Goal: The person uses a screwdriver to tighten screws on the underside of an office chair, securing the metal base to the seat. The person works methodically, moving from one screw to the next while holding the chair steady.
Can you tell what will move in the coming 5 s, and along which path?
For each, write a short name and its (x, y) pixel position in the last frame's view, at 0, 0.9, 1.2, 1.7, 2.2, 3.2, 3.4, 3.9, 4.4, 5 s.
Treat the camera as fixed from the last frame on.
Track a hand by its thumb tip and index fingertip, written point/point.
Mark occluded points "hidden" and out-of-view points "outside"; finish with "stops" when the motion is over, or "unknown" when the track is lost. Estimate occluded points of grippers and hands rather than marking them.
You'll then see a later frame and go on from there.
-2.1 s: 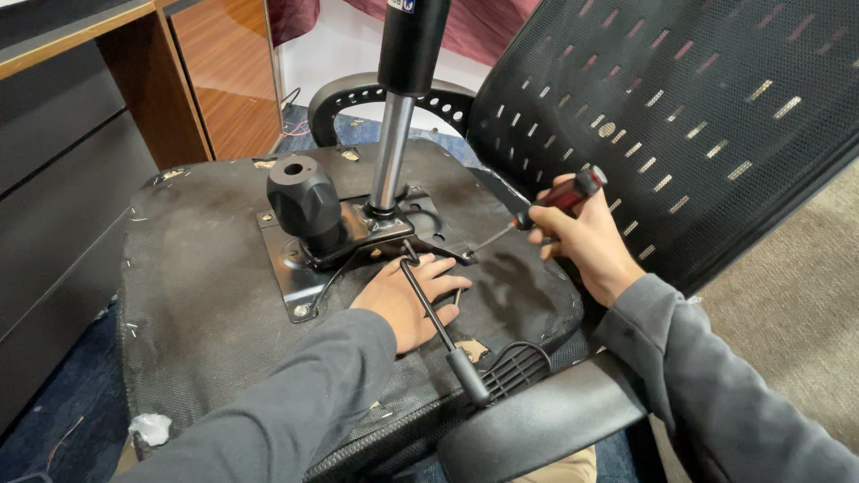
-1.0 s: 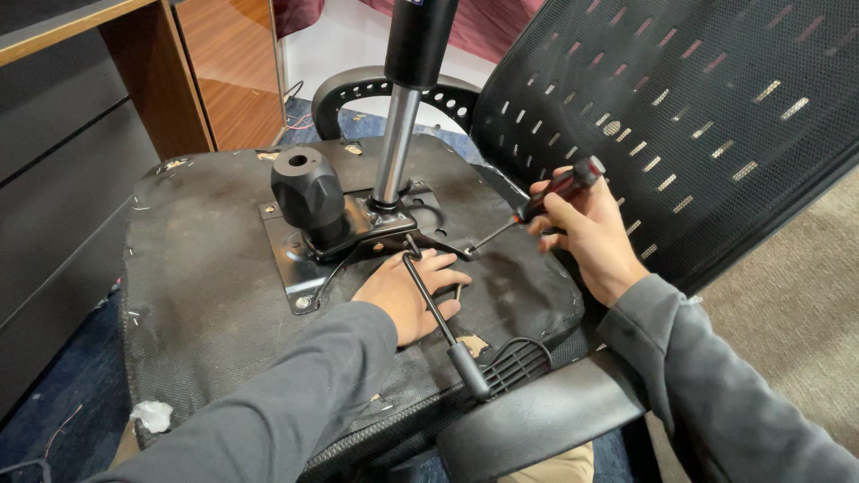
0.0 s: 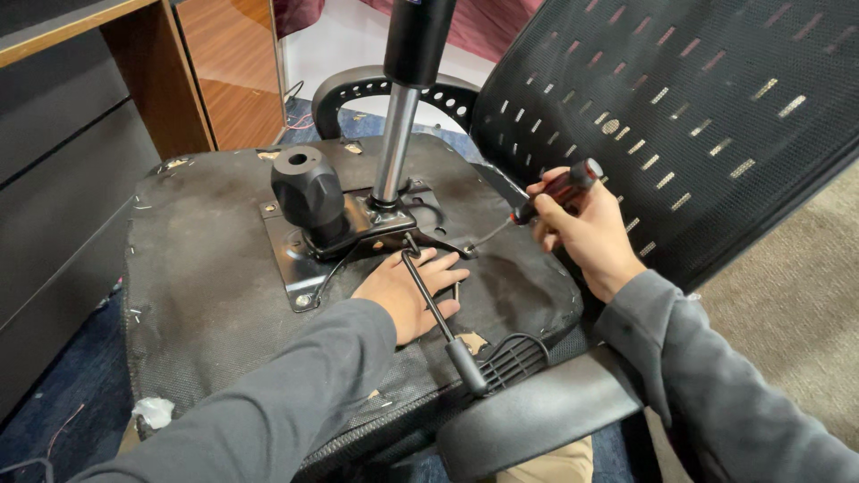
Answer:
right hand: (538, 196)/(549, 181) (548, 202)/(563, 184) (548, 202)/(563, 183) (542, 202)/(556, 188) (544, 204)/(554, 192) (541, 205)/(548, 193) (538, 208)/(551, 200) (526, 210)/(541, 202) (538, 211)/(551, 198) (530, 208)/(547, 197)

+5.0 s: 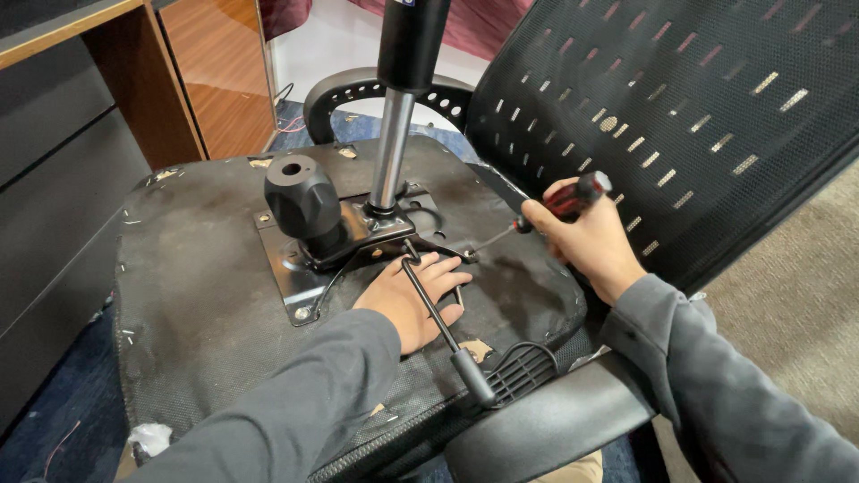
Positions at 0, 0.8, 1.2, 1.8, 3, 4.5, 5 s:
right hand: (527, 211)/(544, 198) (547, 203)/(562, 194) (535, 203)/(541, 186) (545, 199)/(542, 199) (540, 204)/(547, 185) (532, 204)/(544, 190) (547, 213)/(546, 179)

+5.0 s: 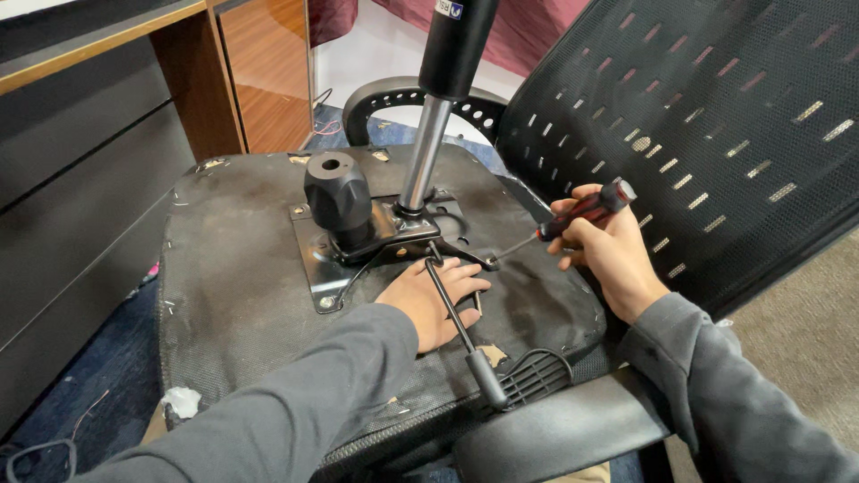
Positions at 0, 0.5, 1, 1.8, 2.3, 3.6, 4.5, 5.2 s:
right hand: (575, 228)/(576, 194) (566, 218)/(572, 203) (577, 222)/(570, 210) (559, 226)/(566, 204) (564, 219)/(570, 220) (568, 221)/(575, 228) (556, 222)/(574, 211) (561, 221)/(567, 208)

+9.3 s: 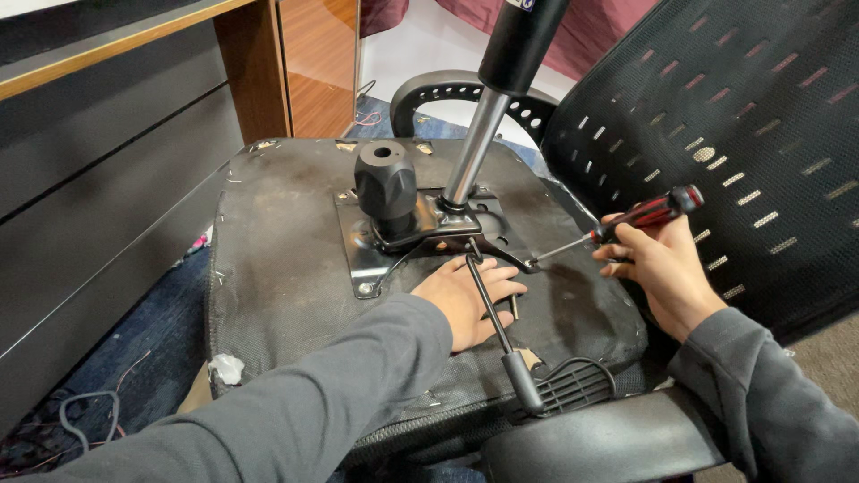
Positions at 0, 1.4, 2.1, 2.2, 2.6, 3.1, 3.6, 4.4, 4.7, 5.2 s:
right hand: (621, 224)/(631, 215) (614, 219)/(625, 214) (626, 217)/(624, 217) (627, 219)/(629, 213) (606, 223)/(611, 211) (615, 222)/(629, 214) (610, 221)/(621, 218) (619, 223)/(630, 215) (608, 228)/(624, 220) (609, 221)/(622, 216)

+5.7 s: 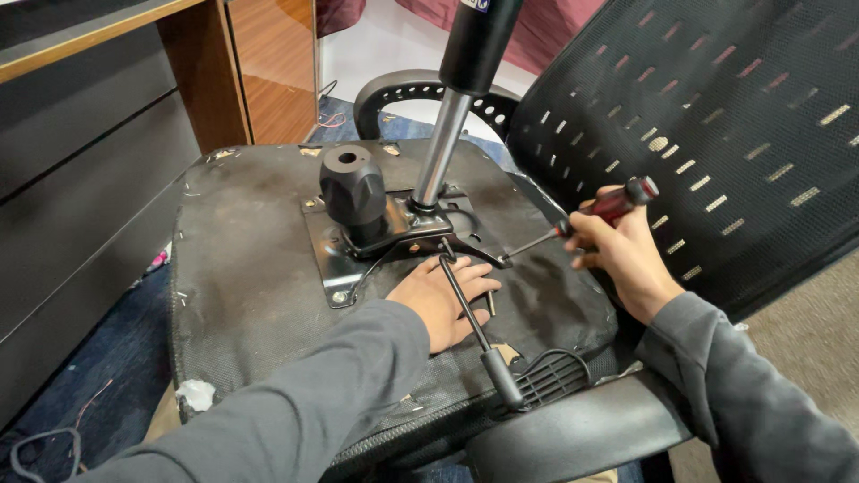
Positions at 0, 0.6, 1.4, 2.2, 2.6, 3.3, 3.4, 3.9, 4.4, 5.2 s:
red and black screwdriver: (582, 220) (583, 223) (582, 217) (577, 215) (580, 219) (580, 215) (573, 212) (581, 219) (589, 220) (634, 205)
right hand: (578, 215)/(588, 206) (573, 217)/(586, 215) (577, 214)/(589, 202) (563, 216)/(572, 216) (567, 218)/(579, 215) (573, 216)/(586, 206) (566, 214)/(578, 213) (569, 208)/(575, 227) (594, 196)/(597, 209) (614, 186)/(635, 171)

